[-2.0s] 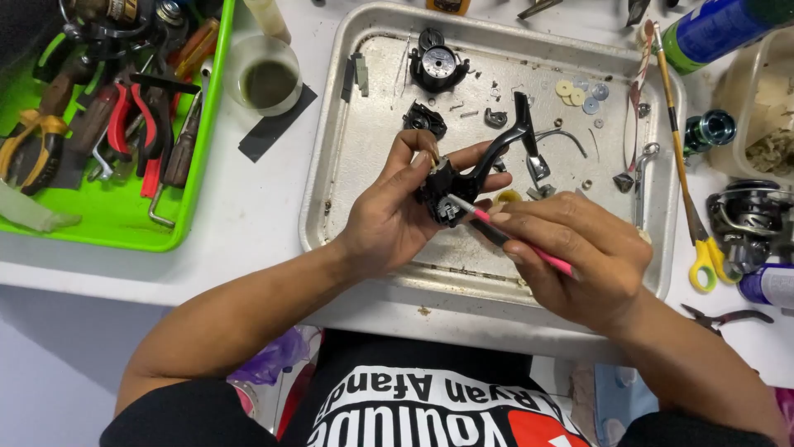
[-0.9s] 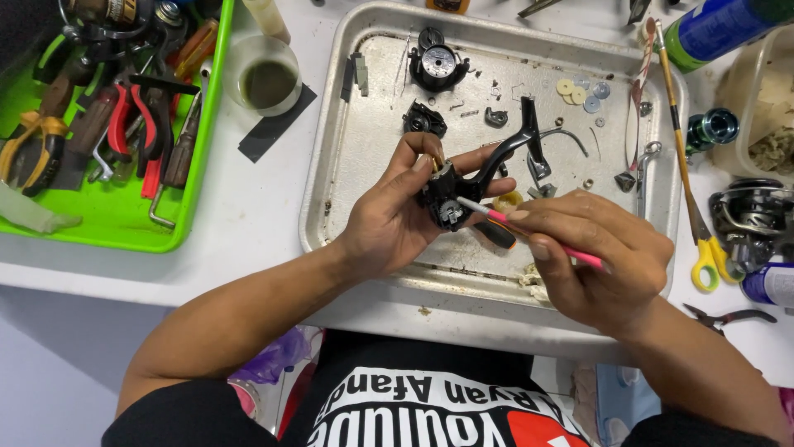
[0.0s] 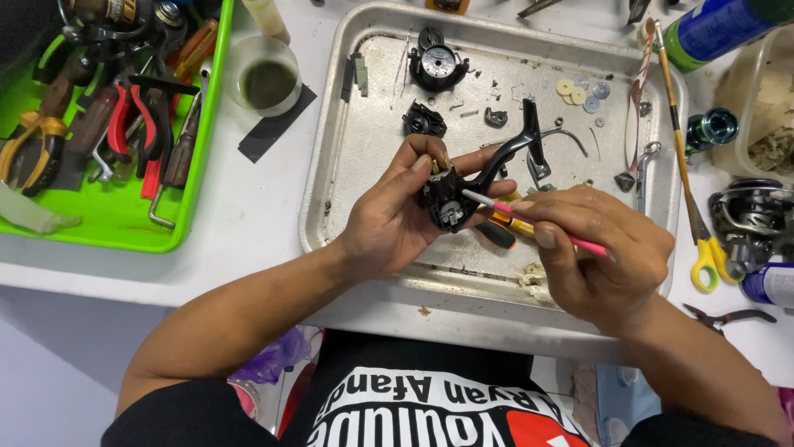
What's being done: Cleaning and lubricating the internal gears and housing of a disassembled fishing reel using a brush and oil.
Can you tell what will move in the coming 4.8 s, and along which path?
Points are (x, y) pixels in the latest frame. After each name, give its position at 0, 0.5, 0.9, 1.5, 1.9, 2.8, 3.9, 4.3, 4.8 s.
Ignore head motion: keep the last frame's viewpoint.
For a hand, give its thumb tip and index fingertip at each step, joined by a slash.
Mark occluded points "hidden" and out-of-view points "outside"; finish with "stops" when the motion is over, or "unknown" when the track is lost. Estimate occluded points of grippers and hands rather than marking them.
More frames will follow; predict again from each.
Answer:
black fishing reel body: (457, 200) (456, 200) (457, 199) (457, 200) (456, 198) (457, 202) (458, 208) (483, 224) (479, 203)
pink-handled brush: (533, 223) (525, 227) (518, 239) (517, 241) (525, 229) (530, 227) (631, 104) (595, 112) (656, 112)
left hand: (427, 157)/(441, 166) (429, 162)/(437, 167) (427, 159)/(439, 165) (426, 160)/(442, 167) (428, 161)/(440, 163) (429, 165)/(439, 167) (433, 172)/(470, 143) (449, 193)/(501, 162) (464, 222)/(492, 150)
right hand: (544, 226)/(528, 208) (534, 231)/(520, 213) (522, 244)/(510, 228) (528, 246)/(511, 229) (534, 236)/(520, 217) (541, 233)/(527, 214) (585, 152)/(598, 107) (552, 154)/(567, 116) (650, 144)/(643, 97)

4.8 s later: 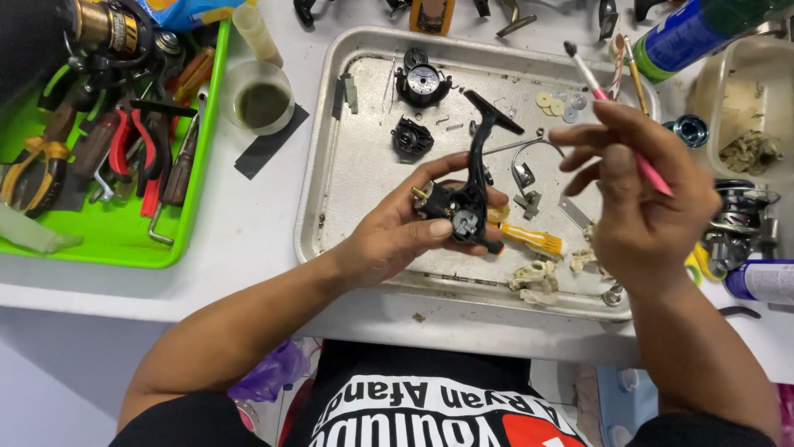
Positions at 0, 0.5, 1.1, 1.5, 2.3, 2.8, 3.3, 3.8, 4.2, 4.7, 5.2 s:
black fishing reel body: (463, 209) (432, 184) (429, 185) (431, 187) (446, 202) (454, 212) (456, 210) (452, 202) (449, 199) (453, 204) (454, 206)
pink-handled brush: (618, 119) (549, 233) (506, 238) (514, 238) (530, 234) (521, 241) (510, 254) (523, 243) (522, 246) (543, 247) (541, 239)
left hand: (448, 227)/(473, 159) (440, 211)/(429, 134) (440, 207)/(426, 135) (442, 209)/(428, 139) (446, 233)/(442, 144) (452, 244)/(456, 152) (450, 247)/(458, 152) (448, 231)/(447, 134) (454, 228)/(447, 132) (451, 234)/(447, 135) (451, 236)/(451, 137)
right hand: (614, 149)/(605, 106) (558, 241)/(540, 227) (512, 251)/(502, 230) (518, 245)/(510, 230) (534, 243)/(522, 222) (510, 238)/(508, 230) (492, 258)/(499, 245) (519, 241)/(513, 233) (521, 249)/(516, 239) (550, 247)/(537, 238) (543, 240)/(531, 229)

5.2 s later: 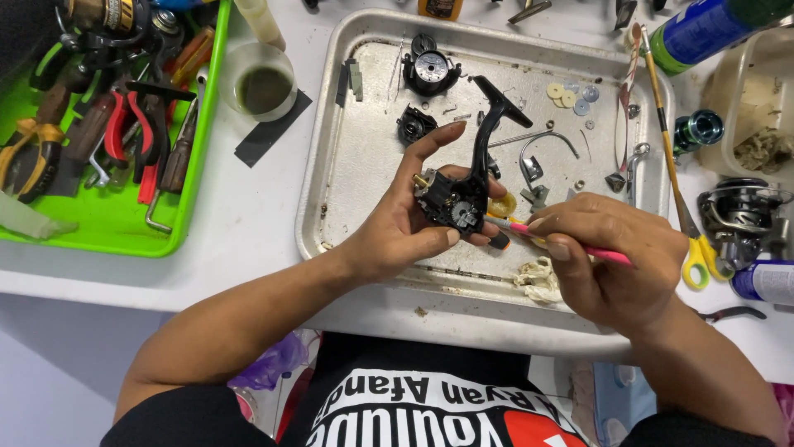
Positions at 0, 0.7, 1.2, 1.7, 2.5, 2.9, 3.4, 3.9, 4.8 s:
black fishing reel body: (463, 202) (463, 206) (466, 210) (469, 213) (475, 224) (475, 224) (471, 216) (470, 215) (464, 214)
pink-handled brush: (555, 240) (556, 241) (554, 244) (554, 251) (547, 239) (546, 240) (539, 257) (547, 261) (567, 262)
left hand: (459, 233)/(462, 129) (458, 233)/(468, 135) (462, 238)/(469, 139) (466, 248)/(474, 144) (458, 264)/(487, 160) (458, 264)/(488, 159) (453, 256)/(476, 145) (444, 255)/(478, 142) (464, 252)/(472, 136)
right hand: (557, 241)/(543, 228) (560, 241)/(543, 231) (555, 244)/(543, 236) (540, 256)/(541, 239) (530, 234)/(529, 230) (533, 236)/(536, 232) (527, 263)/(523, 248) (545, 264)/(535, 251) (577, 280)/(551, 246)

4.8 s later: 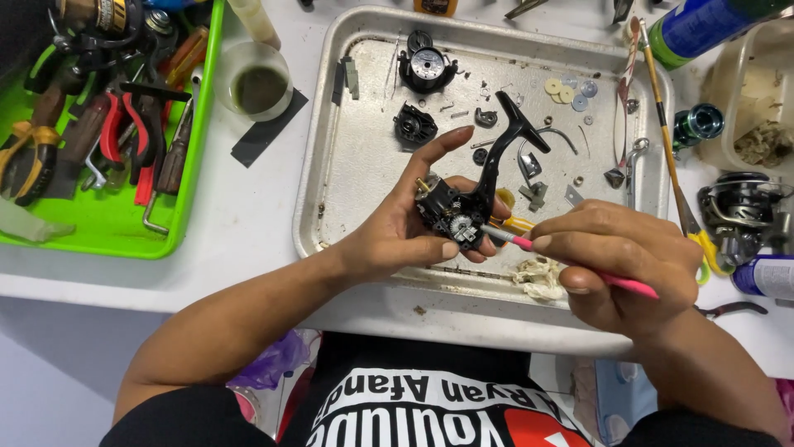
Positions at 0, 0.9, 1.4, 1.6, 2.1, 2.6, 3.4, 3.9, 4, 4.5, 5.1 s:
black fishing reel body: (459, 212) (453, 209) (454, 208) (452, 208) (451, 205) (452, 206) (432, 178) (372, 130) (367, 115) (368, 36) (362, 99)
pink-handled brush: (562, 260) (533, 256) (536, 256) (550, 263) (548, 268) (561, 261) (670, 176) (604, 90) (580, 113) (542, 201) (541, 209)
left hand: (459, 250)/(467, 133) (458, 240)/(462, 129) (458, 237)/(461, 128) (458, 231)/(461, 128) (458, 228)/(459, 127) (461, 228)/(461, 127) (422, 176)/(437, 106) (327, 75)/(391, 61) (314, 50)/(384, 40) outside (333, 39)/(379, 27)
right hand: (573, 277)/(546, 243) (544, 269)/(519, 243) (550, 269)/(525, 243) (569, 278)/(538, 248) (559, 287)/(534, 255) (586, 280)/(552, 246) (711, 230)/(679, 182) (601, 126)/(593, 113) (587, 140)/(600, 126) (544, 214)/(541, 201) (538, 194)/(543, 179)

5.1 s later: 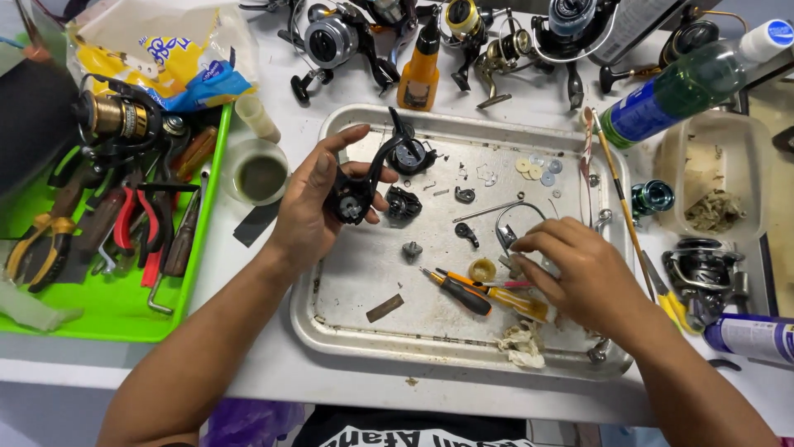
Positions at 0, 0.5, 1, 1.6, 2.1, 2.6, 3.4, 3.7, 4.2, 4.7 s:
black fishing reel body: (352, 196) (358, 203) (326, 190) (331, 215) (232, 163) (317, 225) (376, 206) (405, 224) (413, 189) (432, 226)
silver drive gear with shaft: (411, 251) (411, 251) (411, 251) (411, 251) (412, 248) (412, 249) (525, 169) (572, 148) (504, 209) (522, 179)
left hand: (327, 157)/(366, 133) (382, 216)/(377, 201) (347, 200)/(336, 171) (311, 177)/(352, 174) (121, 145)/(189, 97) (230, 164)/(341, 170) (280, 170)/(370, 143) (316, 193)/(405, 156) (322, 158)/(405, 116) (363, 182)/(442, 158)
right hand: (515, 266)/(518, 252) (473, 249)/(472, 239) (529, 244)/(527, 232) (454, 246)/(440, 230) (419, 256)/(412, 238) (421, 255)/(414, 245) (530, 192)/(542, 159) (562, 161)/(596, 143) (494, 231)/(522, 200) (513, 193)/(543, 169)

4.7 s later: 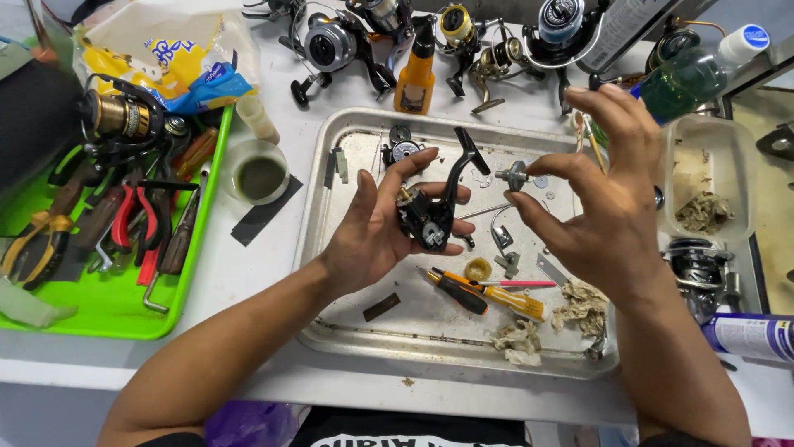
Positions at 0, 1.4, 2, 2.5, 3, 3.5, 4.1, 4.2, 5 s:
black fishing reel body: (428, 221) (394, 214) (397, 211) (420, 237) (424, 241) stops
silver drive gear with shaft: (516, 176) (490, 188) (467, 222) (446, 243) (444, 244) stops
left hand: (362, 176)/(438, 157) (313, 178)/(394, 137) (330, 197)/(387, 135) (362, 223)/(415, 161) (374, 240)/(413, 162) (371, 243)/(413, 161) (378, 248)/(412, 163) (381, 247)/(414, 165) (388, 256)/(412, 167)
right hand: (507, 190)/(536, 166) (489, 195)/(514, 181) (470, 228)/(491, 213) (446, 254)/(462, 236) (447, 249)/(459, 235) (444, 252)/(455, 238) (440, 254)/(452, 239) (441, 259)/(454, 244) (445, 251)/(456, 244)

